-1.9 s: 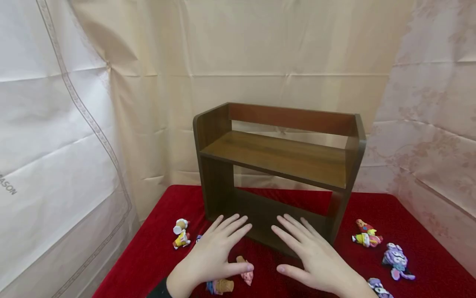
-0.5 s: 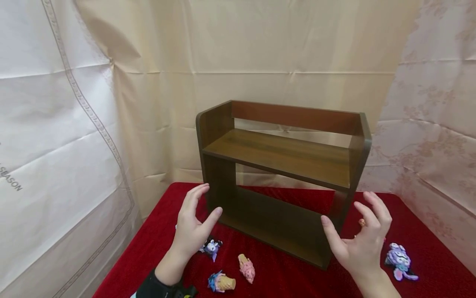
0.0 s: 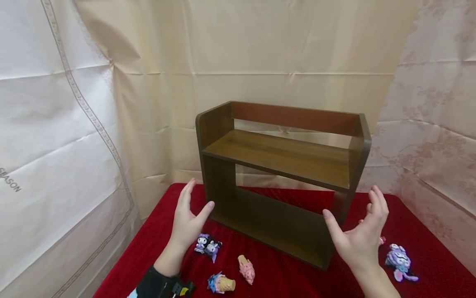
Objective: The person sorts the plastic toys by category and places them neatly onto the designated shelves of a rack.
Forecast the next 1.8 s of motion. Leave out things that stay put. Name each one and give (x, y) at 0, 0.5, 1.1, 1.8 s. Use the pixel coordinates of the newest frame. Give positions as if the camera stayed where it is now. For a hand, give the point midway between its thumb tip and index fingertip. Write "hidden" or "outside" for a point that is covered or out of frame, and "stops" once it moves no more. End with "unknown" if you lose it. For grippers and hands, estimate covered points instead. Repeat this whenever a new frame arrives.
left hand: (204, 191) (205, 190) (210, 177) (217, 171)
right hand: (349, 203) (345, 198) (338, 190) (340, 192)

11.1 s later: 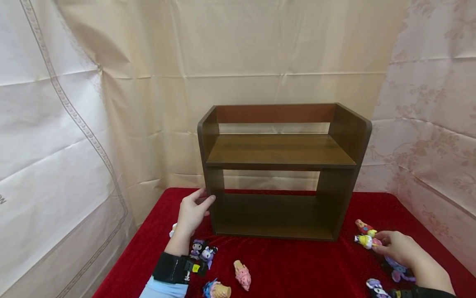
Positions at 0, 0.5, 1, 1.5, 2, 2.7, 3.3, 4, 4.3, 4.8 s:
pink bear figurine in yellow and white outfit: hidden hidden (367, 241) (374, 237) (374, 231) (374, 220) (364, 219) (347, 217) (342, 218) (334, 215)

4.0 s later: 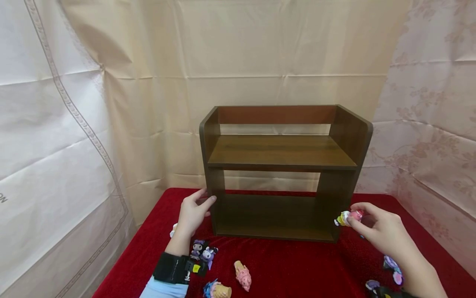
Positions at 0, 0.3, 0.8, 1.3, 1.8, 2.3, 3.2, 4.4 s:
pink bear figurine in yellow and white outfit: (348, 218) (343, 218) (335, 216) (323, 213) (314, 218) stops
right hand: (350, 215) (345, 215) (336, 213) (323, 209) (314, 212) (313, 216) (310, 218) (317, 214)

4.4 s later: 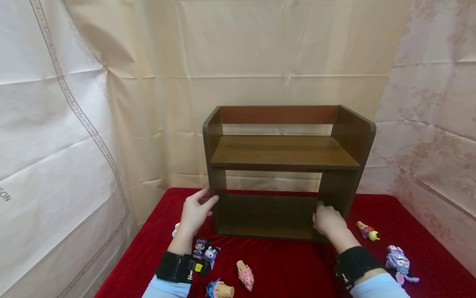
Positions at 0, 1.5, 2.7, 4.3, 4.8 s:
red and yellow ice cream cone toy: (367, 231) (367, 231) (367, 231) (363, 228) (366, 221)
right hand: (319, 214) (375, 180) (368, 210) (364, 235) unknown

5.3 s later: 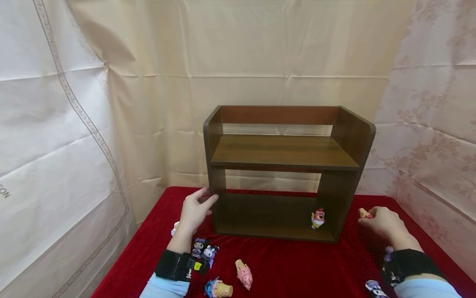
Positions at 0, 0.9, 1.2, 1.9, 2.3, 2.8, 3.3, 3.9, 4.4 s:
red and yellow ice cream cone toy: (367, 215) (372, 196) (373, 192) (362, 189) (345, 192) (331, 197) (320, 199) (310, 204) (304, 209)
right hand: (365, 219) (366, 196) (369, 191) (365, 191) (347, 195) (331, 200) (319, 200) (308, 204) (302, 210)

